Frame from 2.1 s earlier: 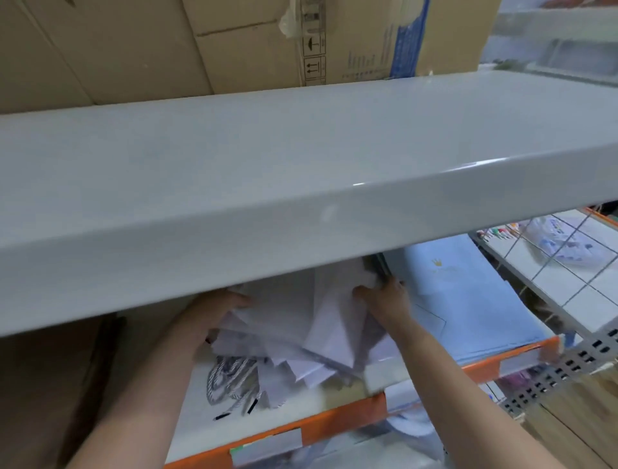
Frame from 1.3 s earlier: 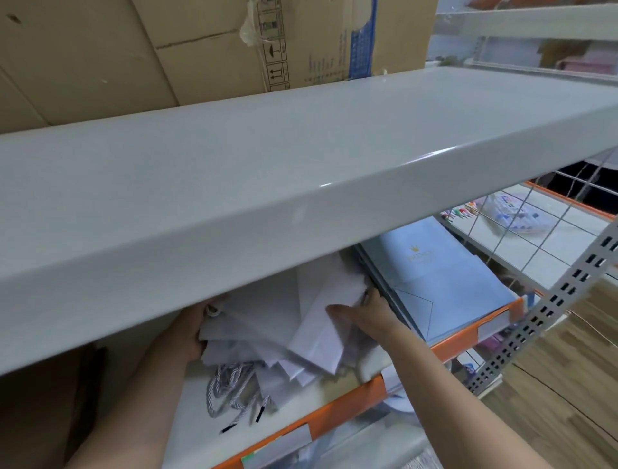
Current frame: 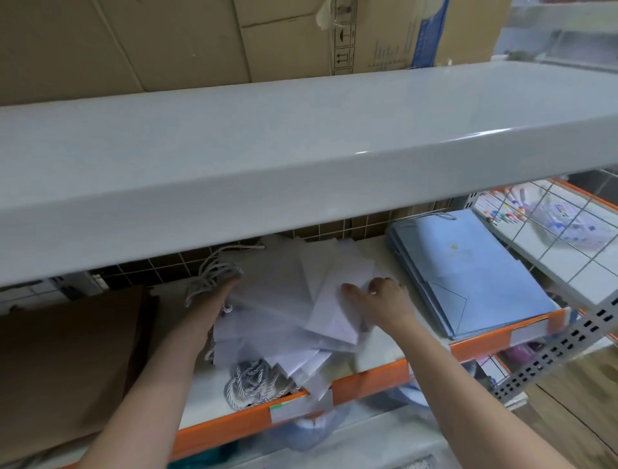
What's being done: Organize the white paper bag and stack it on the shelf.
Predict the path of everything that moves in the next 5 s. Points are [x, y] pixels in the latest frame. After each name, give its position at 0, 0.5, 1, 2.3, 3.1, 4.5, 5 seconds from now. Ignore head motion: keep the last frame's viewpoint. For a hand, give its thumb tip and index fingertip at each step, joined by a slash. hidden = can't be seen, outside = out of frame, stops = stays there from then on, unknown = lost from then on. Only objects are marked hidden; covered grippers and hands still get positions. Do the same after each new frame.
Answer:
stack of white paper bags: [288, 308] [292, 306] [297, 302] [292, 312] [292, 310] [293, 295] [336, 296]
left hand: [242, 273]/[232, 281] [246, 274]/[233, 283] [219, 263]/[220, 275] [254, 276]/[247, 274] [241, 258]/[240, 268] [186, 266]/[197, 262] [291, 288]/[265, 266]
right hand: [345, 282]/[365, 306] [349, 282]/[362, 274] [380, 266]/[373, 264] [338, 295]/[354, 308] [327, 300]/[326, 294] [334, 281]/[329, 273] [384, 290]/[385, 284]

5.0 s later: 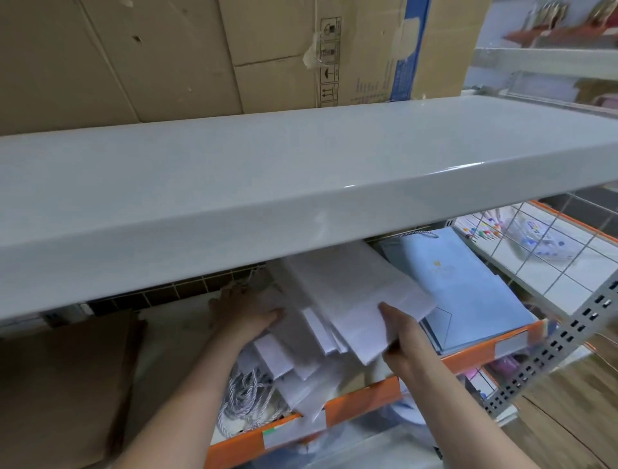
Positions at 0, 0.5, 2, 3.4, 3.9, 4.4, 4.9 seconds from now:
stack of white paper bags: [326, 314] [317, 313] [295, 324] [308, 320] [307, 317] [304, 317] [313, 317]
left hand: [283, 308]/[256, 286] [286, 324]/[280, 336] [232, 276]/[240, 300] [253, 311]/[245, 309] [280, 340]/[254, 321] [274, 333]/[258, 316] [286, 344]/[267, 328]
right hand: [373, 308]/[374, 301] [366, 304]/[371, 306] [342, 309]/[369, 308] [346, 303]/[338, 287] [349, 295]/[335, 277] [343, 288]/[333, 266] [353, 293]/[343, 268]

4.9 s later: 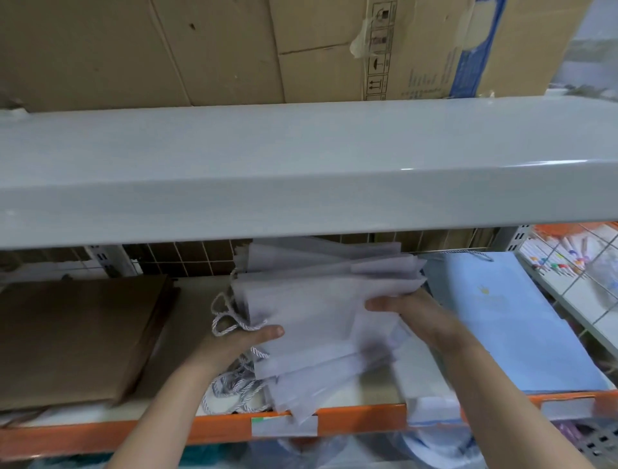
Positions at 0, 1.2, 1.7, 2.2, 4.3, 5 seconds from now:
stack of white paper bags: [319, 317] [307, 308] [306, 297] [293, 304] [310, 313] [293, 306]
left hand: [281, 337]/[273, 318] [271, 314]/[247, 275] [246, 250]/[259, 244] [240, 252]/[238, 267] [263, 327]/[262, 316] [256, 274]/[254, 294]
right hand: [367, 302]/[361, 273] [352, 283]/[355, 257] [359, 252]/[356, 238] [341, 251]/[338, 246] [354, 320]/[349, 295] [330, 305]/[351, 292]

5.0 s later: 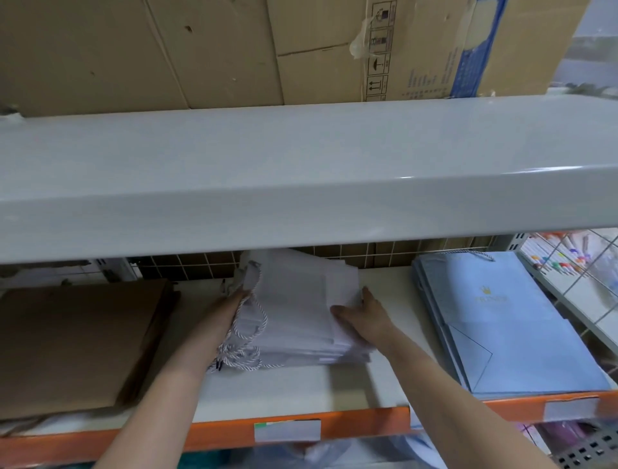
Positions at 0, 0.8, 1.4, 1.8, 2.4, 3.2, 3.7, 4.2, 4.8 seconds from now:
stack of white paper bags: [295, 309] [288, 309] [291, 307] [291, 307] [302, 306] [281, 309] [284, 307] [281, 307] [273, 306]
left hand: [257, 279]/[255, 298] [261, 282]/[254, 284] [254, 273]/[246, 273] [248, 269]/[242, 274] [325, 290]/[313, 291] [276, 305]/[265, 297] [282, 286]/[265, 275] [286, 292]/[268, 274] [357, 292]/[341, 287]
right hand: [331, 307]/[353, 294] [319, 302]/[340, 287] [344, 301]/[344, 292] [343, 305]/[346, 295] [383, 309]/[379, 295] [354, 314]/[343, 302] [353, 312]/[350, 299] [350, 315]/[348, 302] [414, 310]/[407, 300]

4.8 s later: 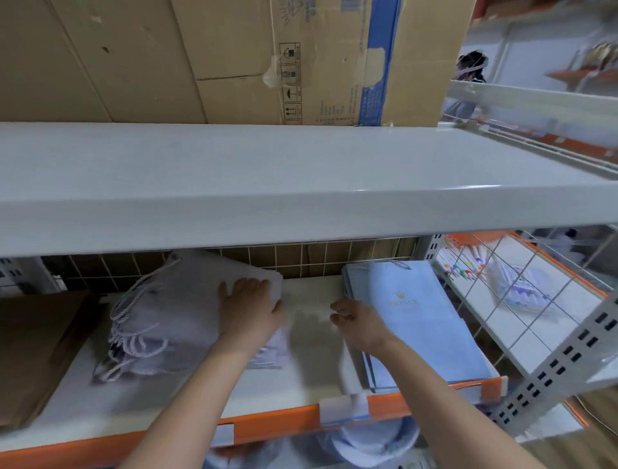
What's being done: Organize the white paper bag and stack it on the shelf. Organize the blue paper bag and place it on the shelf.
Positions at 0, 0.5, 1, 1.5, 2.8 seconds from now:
stack of blue paper bags: [413, 321] [407, 323] [400, 322] [380, 308] [381, 320]
left hand: [278, 298]/[266, 294] [375, 312]/[367, 316] [381, 314]/[383, 316] [365, 303]/[356, 286] [375, 337]/[345, 300]
right hand: [332, 314]/[330, 305] [434, 315]/[456, 313] [420, 305]/[445, 306] [415, 298]/[414, 307] [403, 332]/[418, 302]

